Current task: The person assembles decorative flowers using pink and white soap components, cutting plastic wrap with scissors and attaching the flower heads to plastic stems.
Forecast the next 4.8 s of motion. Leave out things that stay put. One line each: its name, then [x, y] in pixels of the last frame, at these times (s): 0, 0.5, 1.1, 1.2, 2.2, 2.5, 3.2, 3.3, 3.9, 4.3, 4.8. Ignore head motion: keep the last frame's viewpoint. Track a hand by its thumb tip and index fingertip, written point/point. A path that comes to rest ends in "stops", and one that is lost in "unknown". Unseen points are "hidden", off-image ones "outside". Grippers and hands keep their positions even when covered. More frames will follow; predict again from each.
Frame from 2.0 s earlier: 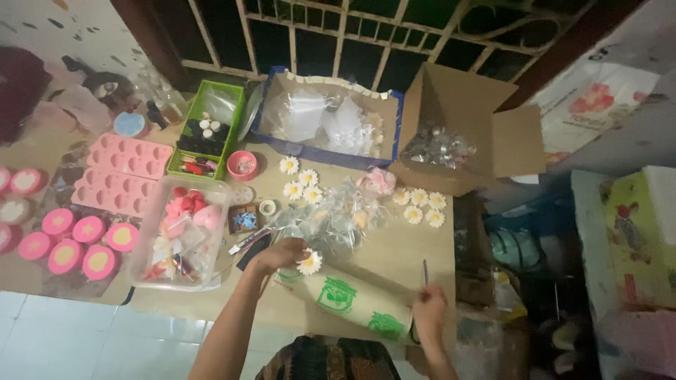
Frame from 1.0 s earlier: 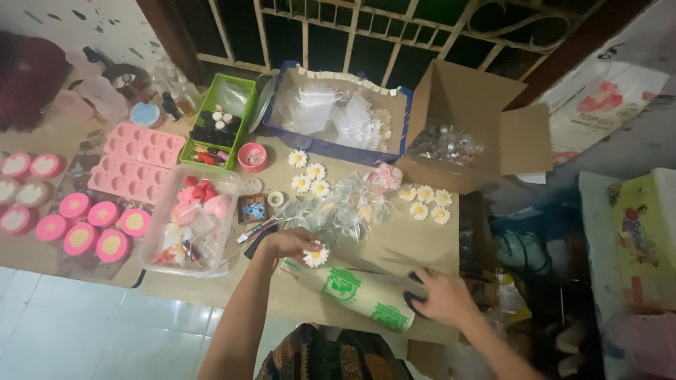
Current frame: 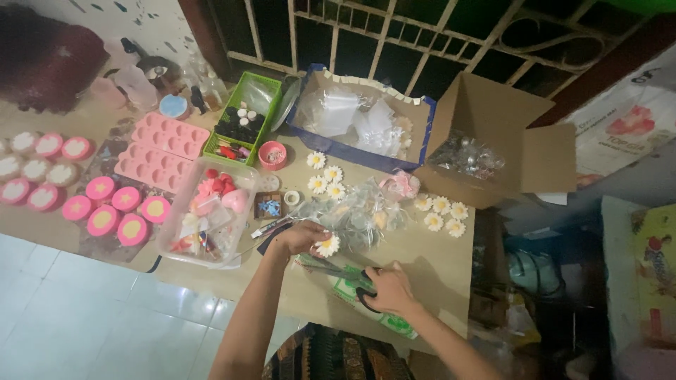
black-handled scissors: [351, 277] [420, 276] outside stops
white soap daisy with yellow center: [327, 245] [340, 210] [412, 237] [411, 239] [403, 247] [405, 266] [410, 274] [404, 250] stops
left hand: [330, 233]/[330, 240] [333, 194]/[343, 198] [406, 229]/[415, 224] [407, 230]/[417, 228] [404, 233]/[415, 237] [407, 250]/[406, 251] [404, 270]/[422, 248] [400, 259]/[404, 224] [411, 255]/[399, 232] [411, 257]/[403, 232] [403, 257]/[403, 231]
right hand: [359, 294]/[367, 274] [419, 294]/[430, 286] [435, 280]/[433, 260] [412, 270]/[416, 258] [413, 249]/[418, 238] [409, 250]/[418, 245] [419, 262]/[418, 250] [439, 249]/[442, 219] [432, 246]/[446, 236] [448, 239]/[451, 241] [437, 223]/[433, 223]

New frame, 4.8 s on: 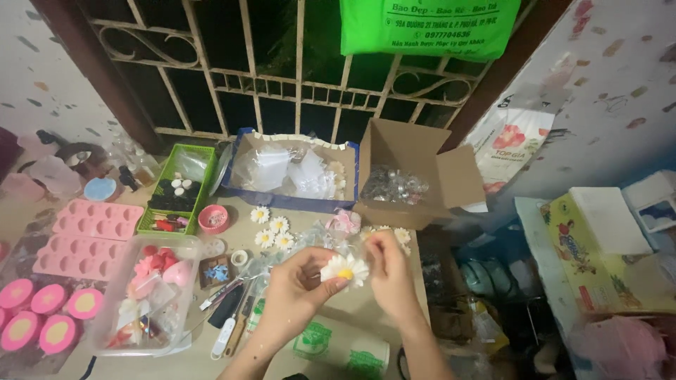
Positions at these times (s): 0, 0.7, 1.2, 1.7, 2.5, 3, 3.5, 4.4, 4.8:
white soap daisy with yellow center: [345, 272] [342, 276] [344, 258] [330, 238] [338, 252] [345, 259] [355, 301] [396, 238] [393, 239]
left hand: [343, 281]/[339, 259] [345, 281]/[342, 264] [343, 269]/[336, 234] [336, 242]/[327, 229] [325, 251]/[332, 243] [345, 257]/[349, 243] [357, 302]/[365, 293] [291, 306]/[293, 301] [225, 320]/[221, 320]
right hand: [371, 248]/[369, 248] [350, 269]/[335, 273] [356, 259]/[359, 252] [363, 254]/[368, 233] [373, 239]/[364, 236] [352, 253]/[333, 250] [363, 289]/[341, 289] [386, 242]/[403, 222] [396, 275]/[399, 275]

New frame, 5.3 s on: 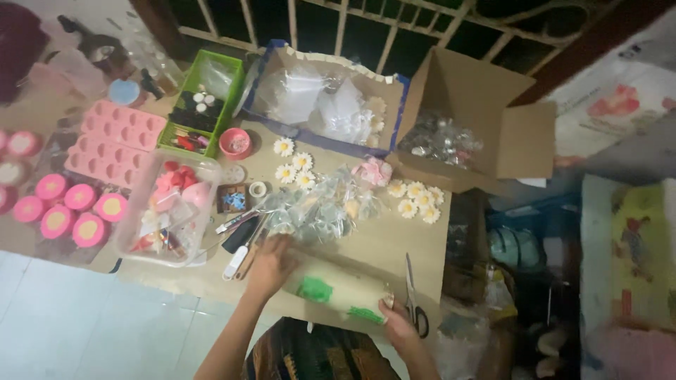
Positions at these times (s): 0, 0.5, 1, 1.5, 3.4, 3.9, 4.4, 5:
plastic wrap roll with green print: [327, 287] [316, 289] [311, 293] [314, 289] [304, 285] [305, 281] stops
white soap daisy with yellow center: [285, 174] [285, 174] [285, 174] [285, 174] [285, 174] [283, 164] [329, 188] [344, 234]
left hand: [296, 265]/[290, 242] [338, 287]/[343, 264] [329, 265]/[330, 265] [330, 257]/[331, 255] [371, 285]/[378, 277] unknown
right hand: [380, 298]/[374, 297] [375, 310]/[378, 298] [368, 303]/[364, 297] [369, 289]/[364, 286] [298, 184]/[300, 174] [281, 174]/[278, 150] [321, 198]/[326, 176] [369, 241]/[365, 228]

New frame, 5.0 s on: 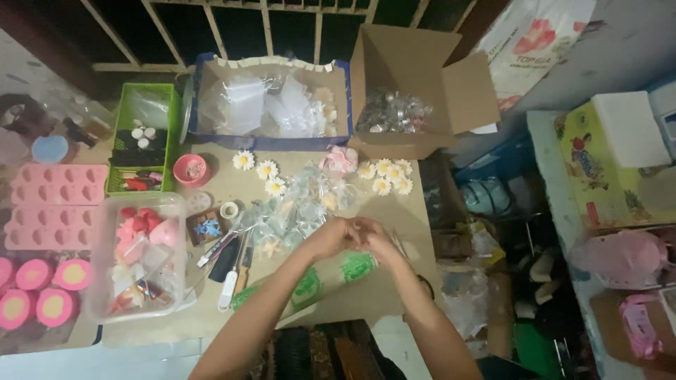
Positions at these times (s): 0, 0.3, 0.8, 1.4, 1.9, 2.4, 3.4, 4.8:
black-handled scissors: [418, 277] [418, 277] [418, 277] [418, 277] [418, 277] [417, 279] [416, 263] [404, 280]
white soap daisy with yellow center: [332, 231] [345, 249] [346, 251] [346, 250] [348, 245] [347, 248] [341, 246] [362, 200]
left hand: [356, 248]/[362, 243] [354, 239]/[356, 235] [354, 226]/[354, 224] [342, 229]/[347, 228] [349, 251]/[348, 248] [347, 244]/[350, 246] [343, 239]/[339, 232] [353, 195]/[365, 192]
right hand: [359, 231]/[350, 220] [356, 241]/[346, 237] [345, 260]/[350, 229] [347, 255]/[346, 240] [350, 251]/[360, 247] [418, 293]/[429, 285] [431, 281]/[429, 252] [400, 291]/[412, 299]

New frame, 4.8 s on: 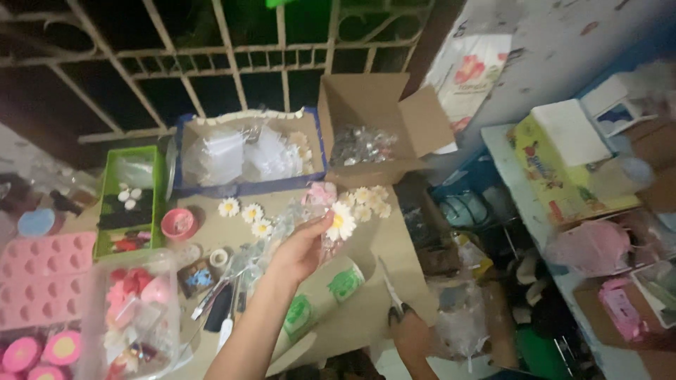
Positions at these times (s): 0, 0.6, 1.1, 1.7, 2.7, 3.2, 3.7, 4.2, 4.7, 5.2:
white soap daisy with yellow center: [338, 222] [388, 221] [462, 242] [467, 238] [462, 219] [453, 234] [449, 252] [457, 221] [446, 223] [465, 238]
left hand: [328, 217]/[339, 214] [357, 209]/[369, 212] [405, 231]/[402, 223] [389, 220]/[422, 253] [403, 241]/[394, 218] [406, 244]/[401, 222] [415, 264]/[424, 232] [401, 226]/[395, 207] [392, 225]/[385, 213] [398, 236]/[388, 225]
right hand: [393, 312]/[406, 318] [382, 246]/[386, 247] [401, 233]/[415, 226] [415, 235]/[415, 225] [433, 224]/[437, 222] [405, 225]/[414, 216] [402, 238]/[384, 233] [418, 228]/[421, 218] [453, 218]/[435, 202] [444, 207]/[438, 205]

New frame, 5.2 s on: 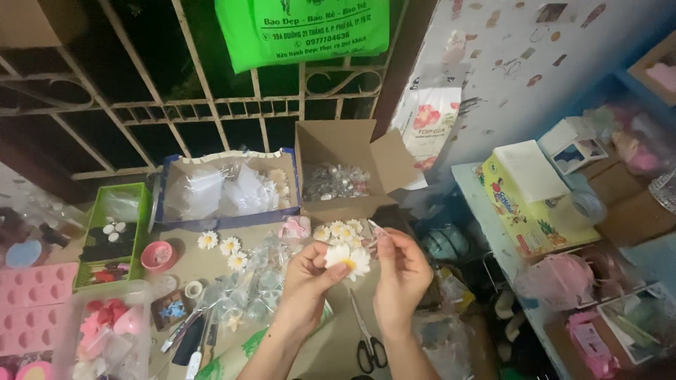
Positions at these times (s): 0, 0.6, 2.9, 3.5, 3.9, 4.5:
plastic wrap roll with green print: [259, 349] [259, 349] [259, 349] [270, 345] [273, 349] [263, 356]
white soap daisy with yellow center: [348, 261] [353, 266] [320, 241] [311, 252] stops
left hand: [346, 267]/[337, 256] [352, 274]/[349, 255] outside outside outside outside/[211, 379]
right hand: [385, 239]/[380, 237] [358, 264]/[348, 254] [325, 260]/[331, 243] [328, 305]/[331, 304] [278, 347]/[281, 331] [279, 329]/[280, 327]

